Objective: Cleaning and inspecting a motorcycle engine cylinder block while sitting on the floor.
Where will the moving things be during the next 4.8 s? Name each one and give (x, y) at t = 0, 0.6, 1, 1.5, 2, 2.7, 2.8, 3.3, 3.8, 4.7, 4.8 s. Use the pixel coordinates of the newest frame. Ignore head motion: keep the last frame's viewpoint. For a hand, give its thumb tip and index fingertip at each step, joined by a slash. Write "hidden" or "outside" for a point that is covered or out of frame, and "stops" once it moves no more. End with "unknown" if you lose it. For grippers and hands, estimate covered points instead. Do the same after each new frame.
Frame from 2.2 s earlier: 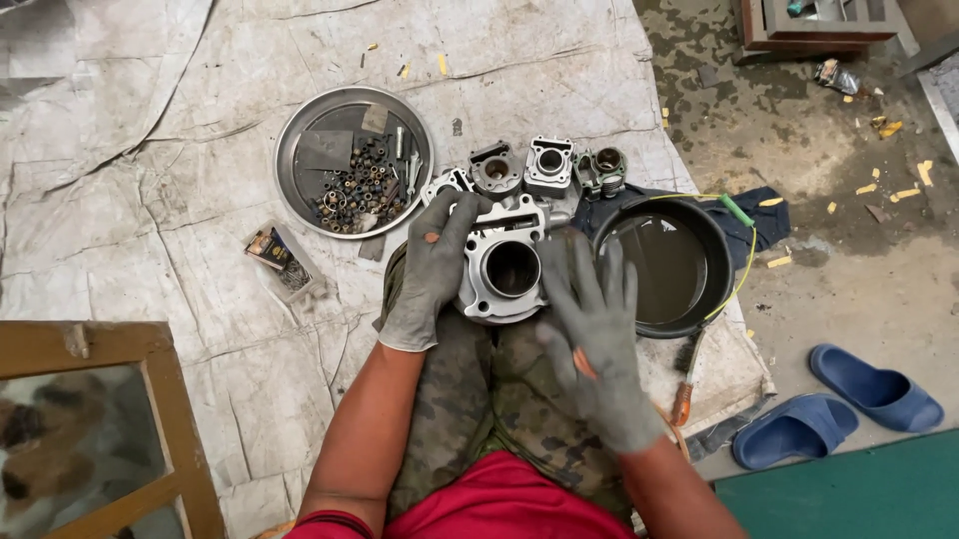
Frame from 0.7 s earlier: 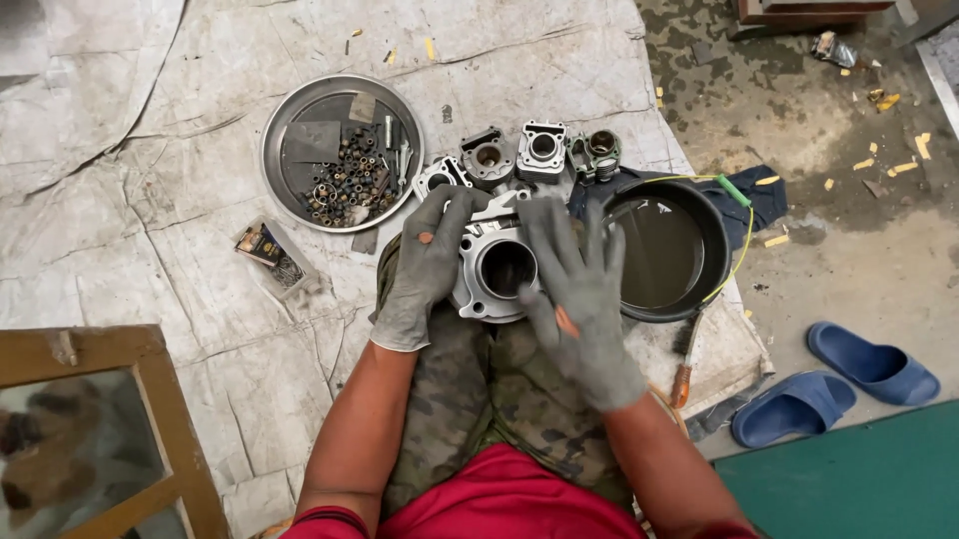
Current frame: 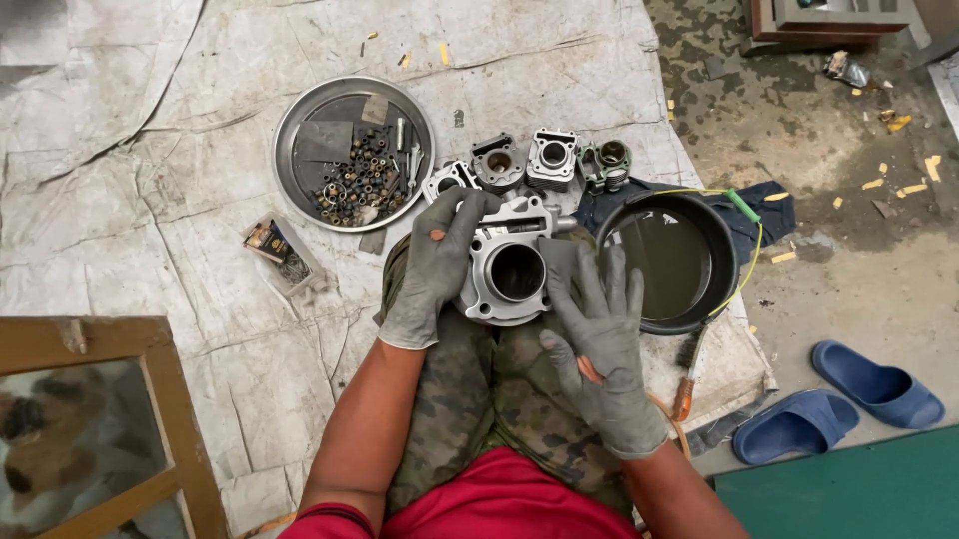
small grey sandpaper piece: (557, 256) (554, 214) (545, 217) (552, 207) (539, 248) (559, 243) (562, 262) (564, 279) (557, 243) (530, 213) (533, 220)
right hand: (537, 336)/(547, 269) (544, 284)/(538, 227) (549, 281)/(545, 235) (582, 232)/(569, 218) (542, 297)/(543, 264) (528, 300)/(547, 252) (538, 315)/(551, 265) (534, 333)/(548, 284) (543, 315)/(542, 248) (549, 283)/(523, 227) (550, 292)/(528, 238)

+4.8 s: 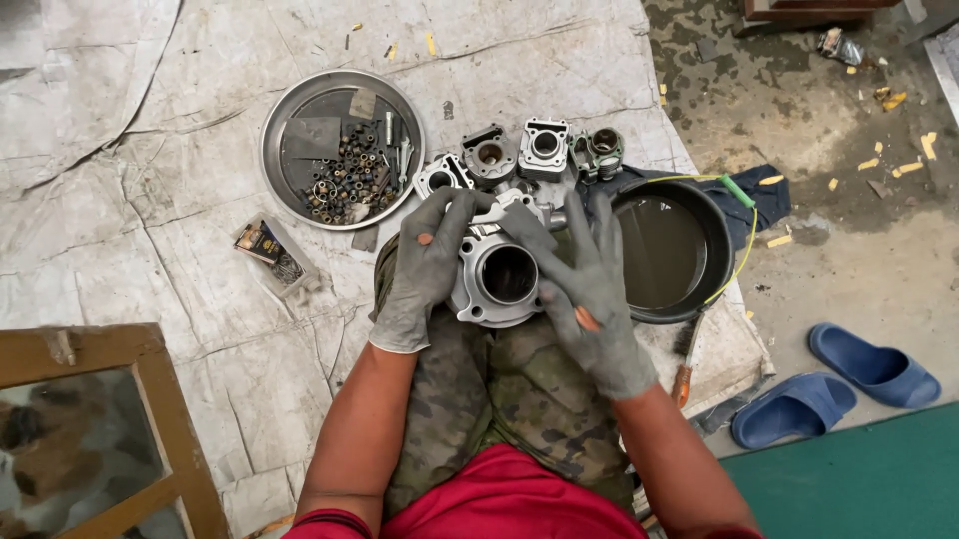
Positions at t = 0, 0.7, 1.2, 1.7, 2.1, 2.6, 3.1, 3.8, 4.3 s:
small grey sandpaper piece: (518, 222) (534, 228) (524, 210) (522, 211) (521, 206) (527, 225) (541, 251) (521, 200) (524, 195)
right hand: (537, 294)/(514, 240) (520, 302)/(527, 235) (530, 282)/(518, 227) (527, 285)/(516, 226) (527, 277)/(517, 218) (525, 291)/(520, 235) (534, 321)/(526, 271) (523, 271)/(517, 211) (531, 273)/(525, 208)

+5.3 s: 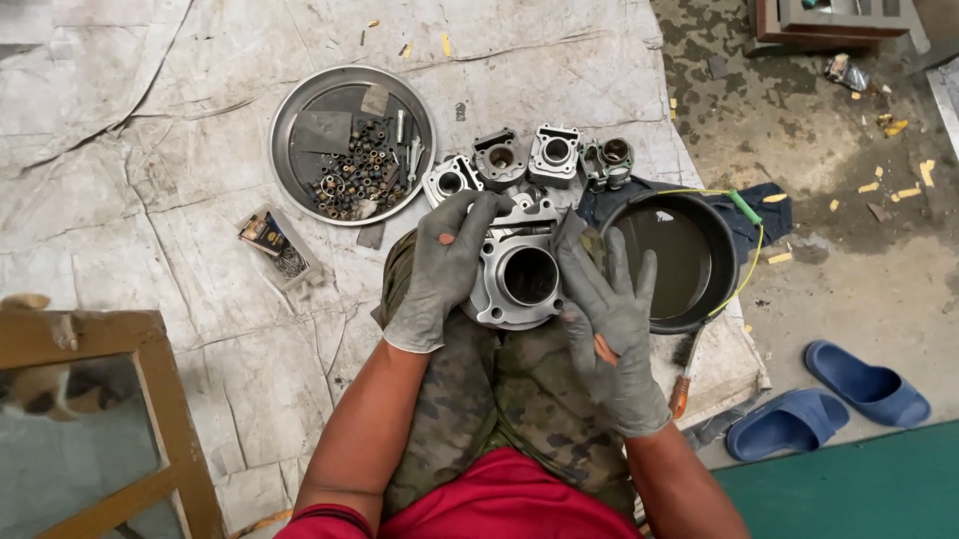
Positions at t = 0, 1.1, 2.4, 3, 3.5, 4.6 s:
small grey sandpaper piece: (568, 231) (568, 220) (554, 221) (549, 227) (575, 222) (570, 240)
right hand: (563, 312)/(562, 247) (585, 237)/(568, 217) (576, 292)/(550, 244) (578, 247)/(552, 218) (586, 242)/(576, 216) (558, 322)/(557, 258)

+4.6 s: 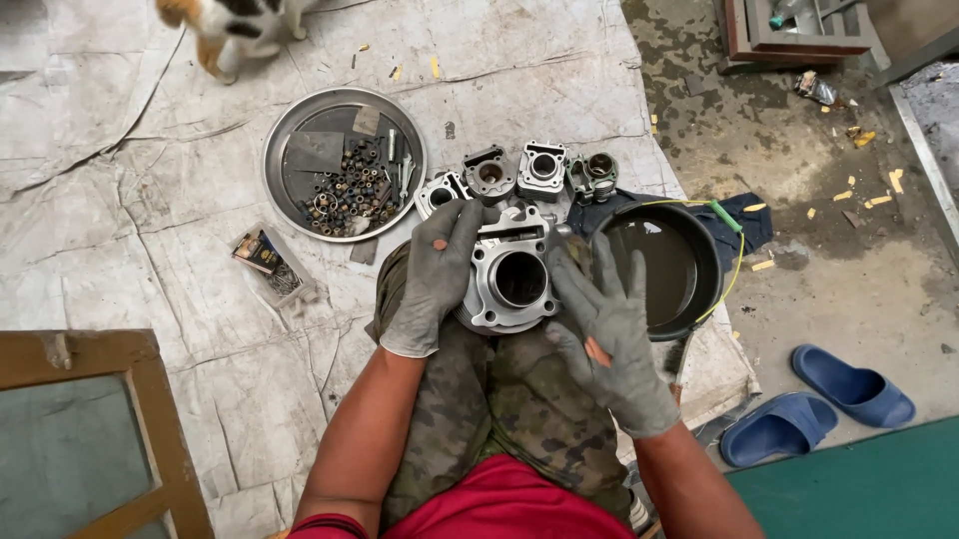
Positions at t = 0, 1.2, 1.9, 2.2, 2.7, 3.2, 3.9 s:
small grey sandpaper piece: (557, 247) (541, 209) (550, 228) (537, 234) (547, 241) (545, 228) (535, 234)
right hand: (548, 326)/(546, 264) (537, 237)/(545, 192) (570, 261)/(558, 242) (551, 264)/(532, 239) (556, 278)/(545, 244) (562, 265)/(550, 235) (562, 266)/(538, 245)

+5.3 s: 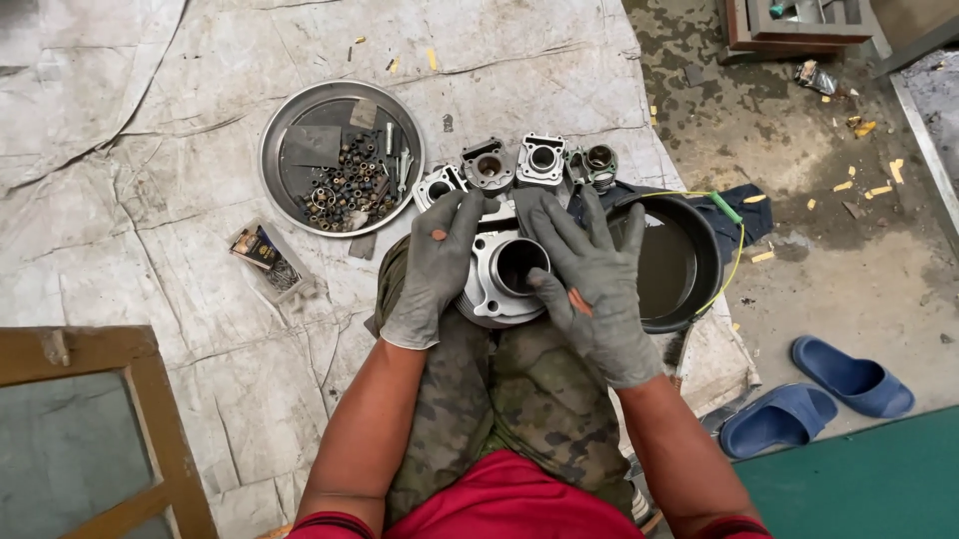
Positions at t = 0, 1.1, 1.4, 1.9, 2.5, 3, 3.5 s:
small grey sandpaper piece: (530, 207) (559, 297) (582, 281) (570, 274) (558, 279) (544, 228) (539, 227)
right hand: (529, 281)/(532, 211) (563, 325)/(552, 296) (591, 290)/(586, 279) (578, 288)/(567, 267) (537, 338)/(545, 282) (532, 289)/(534, 222) (541, 292)/(531, 229)

